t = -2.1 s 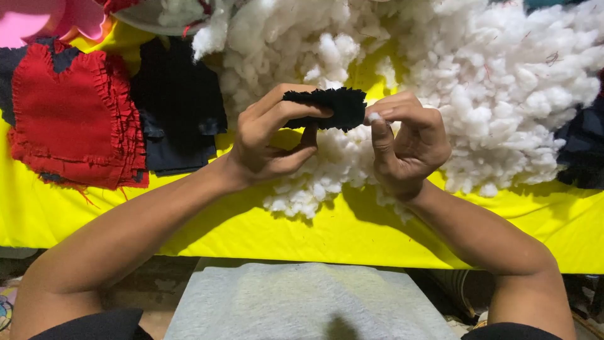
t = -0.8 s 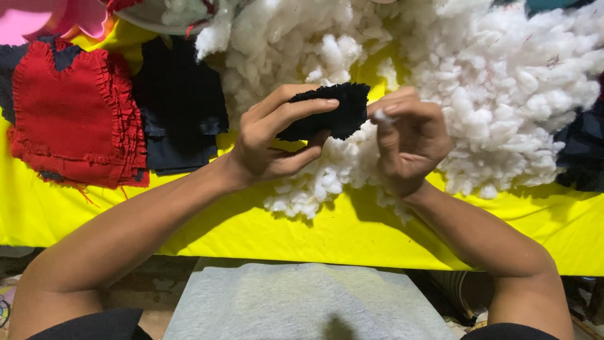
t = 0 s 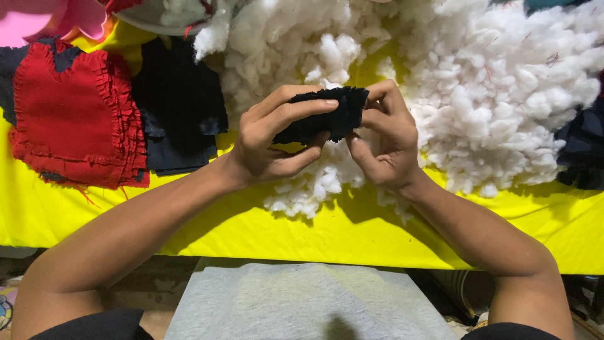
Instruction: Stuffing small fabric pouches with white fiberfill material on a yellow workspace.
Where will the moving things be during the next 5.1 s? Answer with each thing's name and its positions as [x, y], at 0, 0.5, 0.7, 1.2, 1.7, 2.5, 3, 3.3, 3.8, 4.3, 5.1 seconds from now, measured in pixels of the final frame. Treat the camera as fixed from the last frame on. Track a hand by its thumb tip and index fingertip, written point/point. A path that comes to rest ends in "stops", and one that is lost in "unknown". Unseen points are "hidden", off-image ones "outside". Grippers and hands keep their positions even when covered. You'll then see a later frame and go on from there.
dark navy fabric pouch: [324, 116] [316, 112] [317, 115] [318, 118] [315, 118] [321, 137] [325, 133] [325, 129] [327, 130] [331, 130] [324, 117]
left hand: [322, 132]/[328, 104] [321, 125]/[322, 97] [322, 129]/[324, 100] [324, 130]/[326, 102] [321, 127]/[322, 99] [314, 155]/[335, 119] [315, 161]/[337, 115] [313, 158]/[332, 106] [317, 161]/[337, 108] [321, 160]/[344, 103] [312, 124]/[325, 90]
right hand: [350, 131]/[341, 122] [344, 128]/[353, 124] [343, 134]/[351, 116] [337, 140]/[353, 132] [339, 139]/[350, 126] [323, 159]/[354, 158] [326, 164]/[336, 151] [327, 156]/[343, 142] [325, 161]/[335, 148] [329, 161]/[343, 154] [334, 151]/[356, 118]

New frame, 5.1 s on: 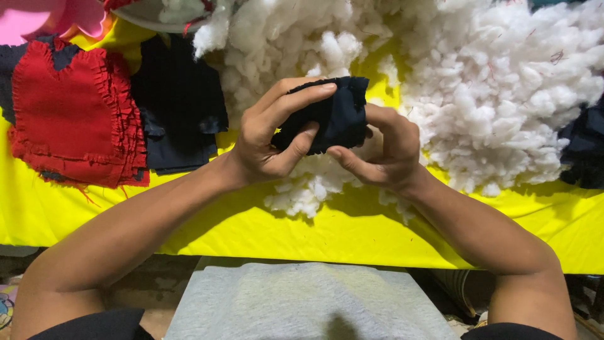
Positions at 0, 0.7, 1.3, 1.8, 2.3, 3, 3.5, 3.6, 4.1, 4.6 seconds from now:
dark navy fabric pouch: [325, 115] [324, 123] [326, 127] [325, 127] [330, 126] [297, 84] [296, 82] [295, 81] [277, 77] [282, 82]
left hand: [312, 123]/[325, 88] [315, 126]/[328, 94] [315, 128]/[333, 103] [315, 126]/[333, 98] [325, 145]/[338, 92] [277, 90]/[278, 35] [278, 96]/[275, 35] [276, 95]/[272, 34] [233, 102]/[244, 30] [240, 104]/[250, 30]
right hand: [334, 149]/[357, 116] [322, 153]/[345, 144] [319, 160]/[333, 145] [322, 157]/[348, 151] [324, 157]/[347, 153] [340, 116]/[343, 99] [330, 118]/[339, 106] [345, 112]/[347, 105] [304, 178]/[295, 150] [306, 164]/[309, 136]

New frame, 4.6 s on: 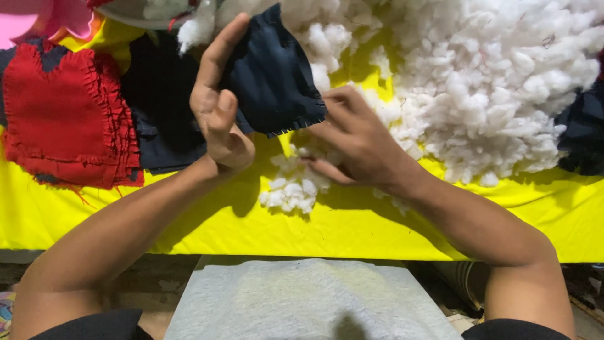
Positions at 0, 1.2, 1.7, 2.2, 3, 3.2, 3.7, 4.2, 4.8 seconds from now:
dark navy fabric pouch: [271, 76] [322, 125] [333, 126] [334, 125] [310, 96] [299, 64] [303, 47] [306, 56] [316, 47]
small white fiberfill tuft: hidden hidden hidden hidden hidden hidden [374, 84] [330, 115] [376, 100]
left hand: [229, 98]/[237, 24] [317, 140]/[333, 99] [322, 153]/[346, 105] [323, 125]/[327, 83] [304, 100]/[284, 36] [283, 81]/[291, 76] [294, 88]/[294, 42] [320, 109]/[297, 56] [295, 105]/[305, 63]
right hand: [300, 159]/[303, 130] [345, 132]/[370, 92] [344, 121]/[356, 81] [345, 131]/[359, 84] [361, 110]/[362, 90] [357, 81]/[384, 30] [381, 94]/[387, 91] [327, 118]/[342, 101] [378, 103]/[394, 102]

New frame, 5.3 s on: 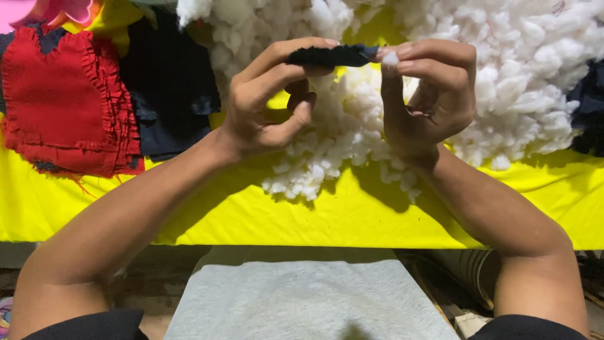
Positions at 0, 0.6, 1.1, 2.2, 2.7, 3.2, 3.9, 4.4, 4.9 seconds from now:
dark navy fabric pouch: [333, 56] [334, 58] [338, 56] [333, 54] [334, 68] [347, 95] [328, 71] [319, 73] [317, 88]
small white fiberfill tuft: [390, 59] [404, 71] [393, 67] [372, 67] hidden hidden hidden hidden hidden
left hand: [310, 87]/[326, 70] [304, 94]/[321, 77] [308, 95]/[324, 78] [305, 94]/[322, 71] [312, 102]/[325, 84] [332, 92]/[335, 74] [316, 78]/[305, 54] [317, 85]/[311, 52] [328, 99]/[328, 62]
right hand: [393, 60]/[404, 67] [408, 70]/[423, 78] [401, 69]/[410, 68] [377, 63]/[403, 44] [362, 76]/[378, 37] [359, 95]/[372, 91] [365, 105]/[355, 69] [339, 121]/[328, 78] [328, 132]/[313, 93]

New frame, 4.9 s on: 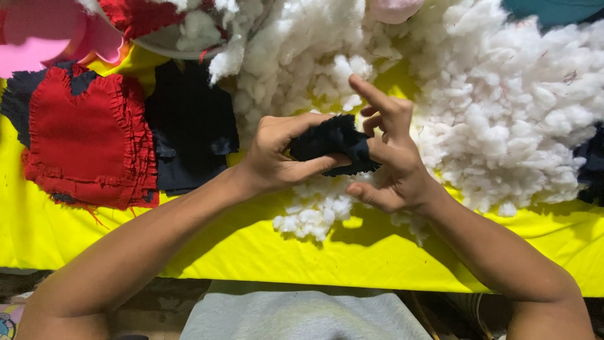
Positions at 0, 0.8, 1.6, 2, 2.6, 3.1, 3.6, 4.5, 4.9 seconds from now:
dark navy fabric pouch: [334, 144] [306, 69] [324, 77] [352, 121] [318, 74] [307, 75] [319, 78] [328, 80] [317, 78]
small white fiberfill tuft: hidden hidden [395, 129] [414, 118] hidden hidden hidden hidden hidden
small white fiberfill tuft: hidden hidden hidden hidden hidden hidden [331, 153] [342, 140] [411, 97]
left hand: [345, 154]/[347, 122] [307, 119]/[279, 58] [335, 133]/[307, 75] [347, 177]/[348, 123] [302, 137]/[297, 79] [296, 131]/[286, 80] [304, 132]/[302, 85] [341, 138]/[312, 81] [321, 125]/[298, 63]
right hand: [344, 188]/[330, 147] [323, 164]/[346, 141] [394, 132]/[407, 135] [413, 121]/[429, 126] [375, 139]/[358, 134] [309, 178]/[306, 155] [331, 148]/[339, 146] [351, 148]/[359, 144] [406, 109]/[413, 115]

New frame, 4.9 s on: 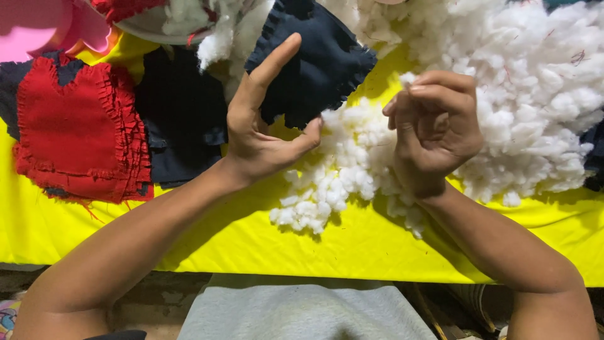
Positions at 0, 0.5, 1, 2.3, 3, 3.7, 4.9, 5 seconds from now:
dark navy fabric pouch: [310, 62] [334, 86] [340, 103] [337, 120] [340, 115] [341, 122] [345, 120] [344, 117]
small white fiberfill tuft: [408, 80] [469, 90] [386, 95] hidden hidden hidden hidden hidden
left hand: [316, 113]/[289, 46] [319, 134]/[331, 80] [334, 147]/[342, 104] [333, 143]/[349, 115] [336, 145]/[348, 107] [343, 159]/[348, 106] [336, 155]/[347, 97] [337, 156]/[342, 94]
right hand: [403, 93]/[411, 99] [478, 98]/[482, 81] [386, 100]/[392, 97] [364, 118]/[373, 109] [350, 137]/[364, 122] [343, 151]/[353, 139] [354, 147]/[360, 122] [351, 143]/[363, 124]

